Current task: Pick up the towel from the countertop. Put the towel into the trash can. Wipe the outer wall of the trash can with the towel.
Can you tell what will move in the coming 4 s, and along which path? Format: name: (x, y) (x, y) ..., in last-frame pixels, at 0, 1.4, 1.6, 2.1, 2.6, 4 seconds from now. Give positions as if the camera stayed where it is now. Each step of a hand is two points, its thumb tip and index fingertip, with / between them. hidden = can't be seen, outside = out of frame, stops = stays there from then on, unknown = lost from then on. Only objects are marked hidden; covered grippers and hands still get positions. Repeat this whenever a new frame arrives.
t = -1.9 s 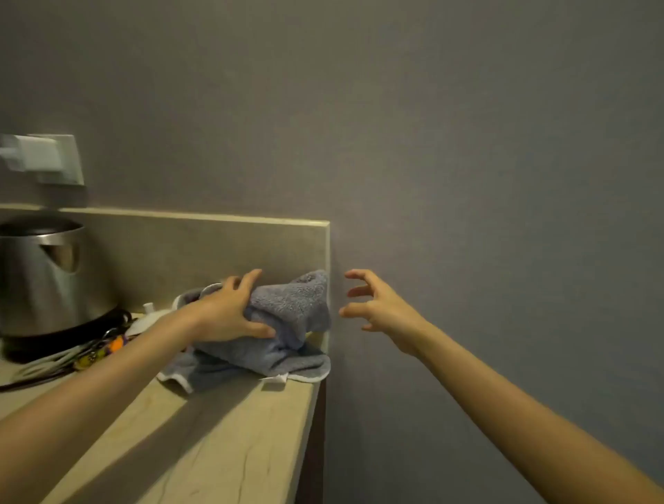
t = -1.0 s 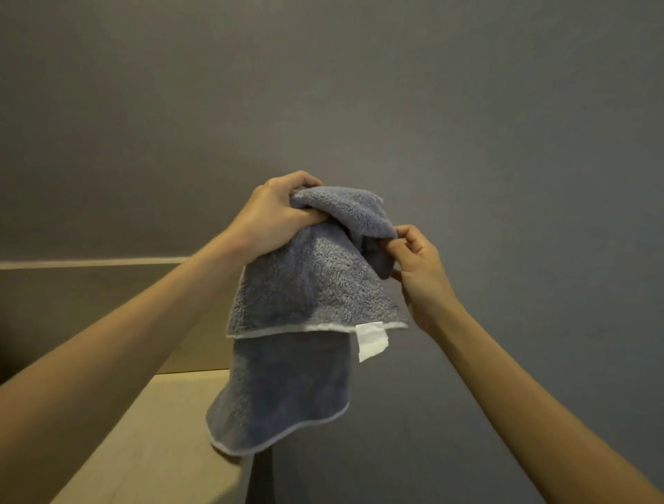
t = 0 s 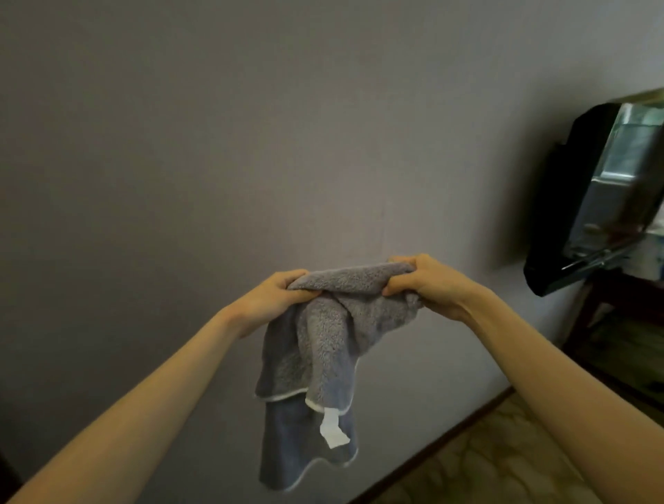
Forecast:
gray fluffy towel: (322, 348) (344, 487) (347, 483) (353, 501) outside outside
left hand: (318, 292)/(323, 293) (335, 476)/(338, 474) (342, 480)/(345, 473) outside outside outside
right hand: (380, 295)/(378, 289) (353, 503)/(355, 488) outside/(356, 475) (370, 500)/(371, 487) outside outside

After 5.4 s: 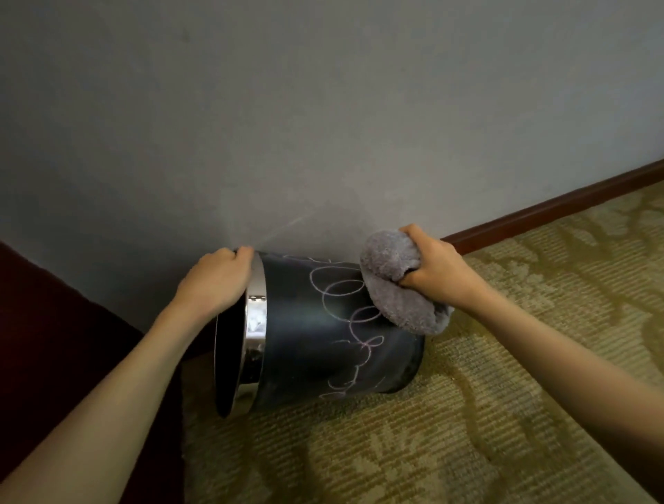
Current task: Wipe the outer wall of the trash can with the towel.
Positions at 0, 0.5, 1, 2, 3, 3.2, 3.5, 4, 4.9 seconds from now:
gray fluffy towel: (397, 283) (371, 285) (326, 320) (458, 327) (485, 351) (443, 296) (448, 319) (416, 287) (454, 374)
black trash can with chrome rim: (316, 333) (313, 344) (309, 351) (367, 335) (361, 330) (361, 333) (355, 336) (352, 343) (349, 357)
left hand: (243, 244)/(242, 269) (217, 259)/(211, 275) (213, 277)/(200, 296) (407, 235)/(396, 240) (395, 240)/(380, 249) (387, 244)/(371, 253) (381, 257)/(358, 255) (372, 263)/(356, 261) (378, 287)/(360, 289)
right hand: (391, 274)/(393, 235) (364, 279)/(367, 238) (308, 314)/(290, 268) (442, 318)/(440, 276) (469, 325)/(469, 318) (431, 282)/(428, 257) (434, 305)/(425, 280) (402, 285)/(397, 254) (443, 350)/(439, 337)

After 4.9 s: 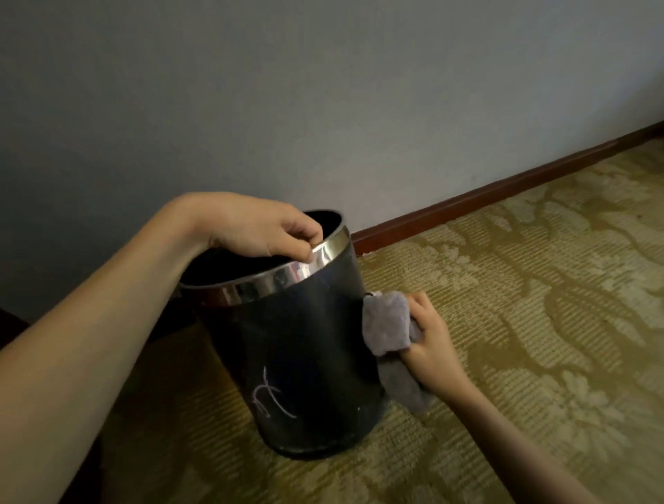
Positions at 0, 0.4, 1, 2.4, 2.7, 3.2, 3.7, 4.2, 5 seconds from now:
gray fluffy towel: (392, 345) (362, 295) (383, 330) (336, 311) (320, 305) (359, 364) (346, 345) (377, 348) (417, 325)
black trash can with chrome rim: (290, 338) (282, 337) (283, 339) (241, 366) (239, 365) (253, 374) (241, 371) (270, 357) (297, 344)
left hand: (317, 260)/(298, 262) (276, 263)/(272, 269) (266, 258)/(270, 257) (282, 261)/(274, 267) (279, 257)/(273, 262) (307, 277)/(298, 281) (286, 280)/(281, 284) (329, 245)/(314, 247) (350, 224)/(341, 224)
right hand: (382, 323)/(379, 310) (359, 286)/(357, 255) (372, 313)/(375, 308) (329, 296)/(332, 270) (297, 350)/(289, 317) (350, 351)/(354, 345) (341, 334)/(345, 313) (370, 335)/(370, 318) (417, 314)/(420, 287)

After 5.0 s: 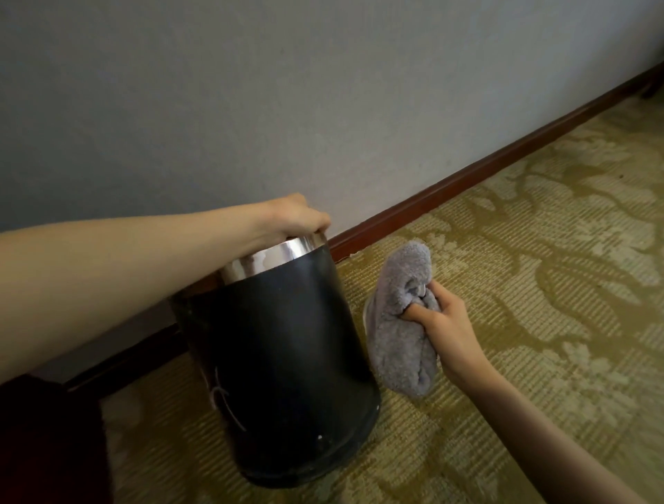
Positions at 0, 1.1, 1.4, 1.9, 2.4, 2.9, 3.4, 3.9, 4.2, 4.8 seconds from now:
gray fluffy towel: (400, 319) (393, 305) (382, 300) (385, 298) (388, 272) (393, 277) (386, 270) (429, 322) (412, 293) (436, 311)
black trash can with chrome rim: (283, 355) (311, 324) (309, 320) (302, 317) (325, 304) (336, 310) (333, 311) (322, 295) (332, 296) (359, 281)
left hand: (320, 229)/(310, 230) (322, 192)/(320, 212) (341, 217)/(311, 240) (307, 243)/(286, 249) (350, 216)/(332, 219) (354, 219)/(334, 219) (352, 216)/(336, 215) (357, 210)/(332, 222) (360, 206)/(347, 209) (379, 186)/(363, 215)
right hand: (399, 308)/(398, 281) (387, 309)/(386, 273) (372, 301)/(372, 269) (378, 297)/(377, 269) (383, 276)/(380, 243) (383, 277)/(379, 237) (374, 273)/(377, 238) (398, 357)/(391, 329) (398, 297)/(399, 272) (436, 314)/(425, 296)

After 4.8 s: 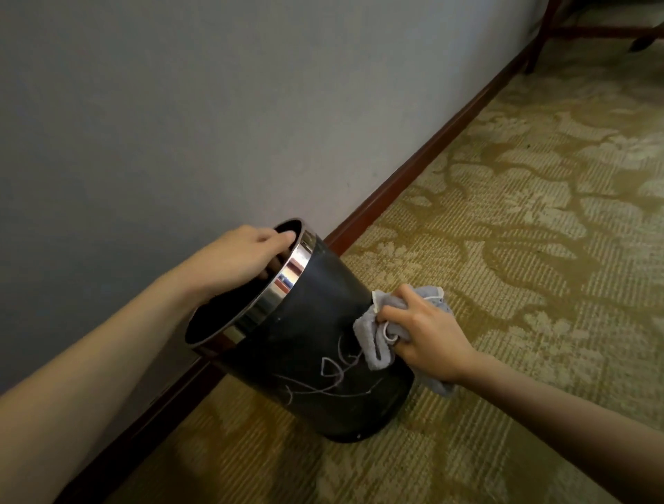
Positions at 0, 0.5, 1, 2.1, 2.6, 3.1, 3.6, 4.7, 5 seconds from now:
gray fluffy towel: (392, 333) (406, 308) (395, 294) (392, 303) (411, 288) (417, 279) (432, 270) (414, 219) (413, 233)
black trash can with chrome rim: (301, 333) (326, 319) (328, 306) (323, 305) (349, 292) (353, 284) (361, 277) (380, 263) (375, 264)
left hand: (294, 231)/(288, 263) (295, 279)/(297, 287) (325, 242)/(322, 248) (333, 236)/(325, 240) (303, 233)/(310, 247) (280, 237)/(294, 234) (297, 228)/(305, 223) (335, 218)/(328, 224) (333, 218)/(327, 224)
right hand: (393, 336)/(378, 320) (408, 298)/(396, 292) (388, 328)/(377, 304) (379, 352)/(368, 330) (406, 318)/(398, 301) (415, 298)/(409, 281) (426, 271)/(421, 254) (414, 219)/(411, 200) (406, 265)/(397, 248)

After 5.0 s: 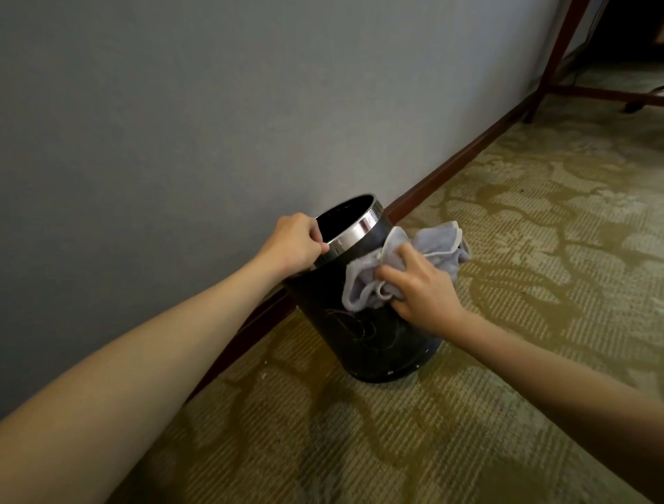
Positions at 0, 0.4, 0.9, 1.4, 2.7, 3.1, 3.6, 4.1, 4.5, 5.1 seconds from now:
gray fluffy towel: (399, 265) (434, 298) (420, 270) (432, 298) (473, 284) (441, 260) (430, 246) (427, 255) (437, 267) (408, 269)
black trash can with chrome rim: (361, 291) (366, 286) (370, 277) (364, 274) (377, 276) (375, 279) (374, 284) (374, 288) (368, 297) (359, 300)
left hand: (326, 244)/(319, 248) (345, 239)/(335, 248) (363, 231)/(351, 232) (360, 230)/(352, 237) (361, 232)/(360, 238) (355, 241)/(354, 241) (338, 252)/(340, 252) (325, 258)/(329, 257) (308, 275)/(311, 276) (294, 266)/(300, 265)
right hand: (391, 295)/(383, 278) (440, 335)/(429, 324) (421, 271)/(421, 258) (415, 337)/(407, 332) (484, 286)/(476, 273) (447, 263)/(443, 249) (447, 245)/(437, 231) (444, 253)/(439, 244) (435, 246)/(435, 245) (408, 278)/(404, 271)

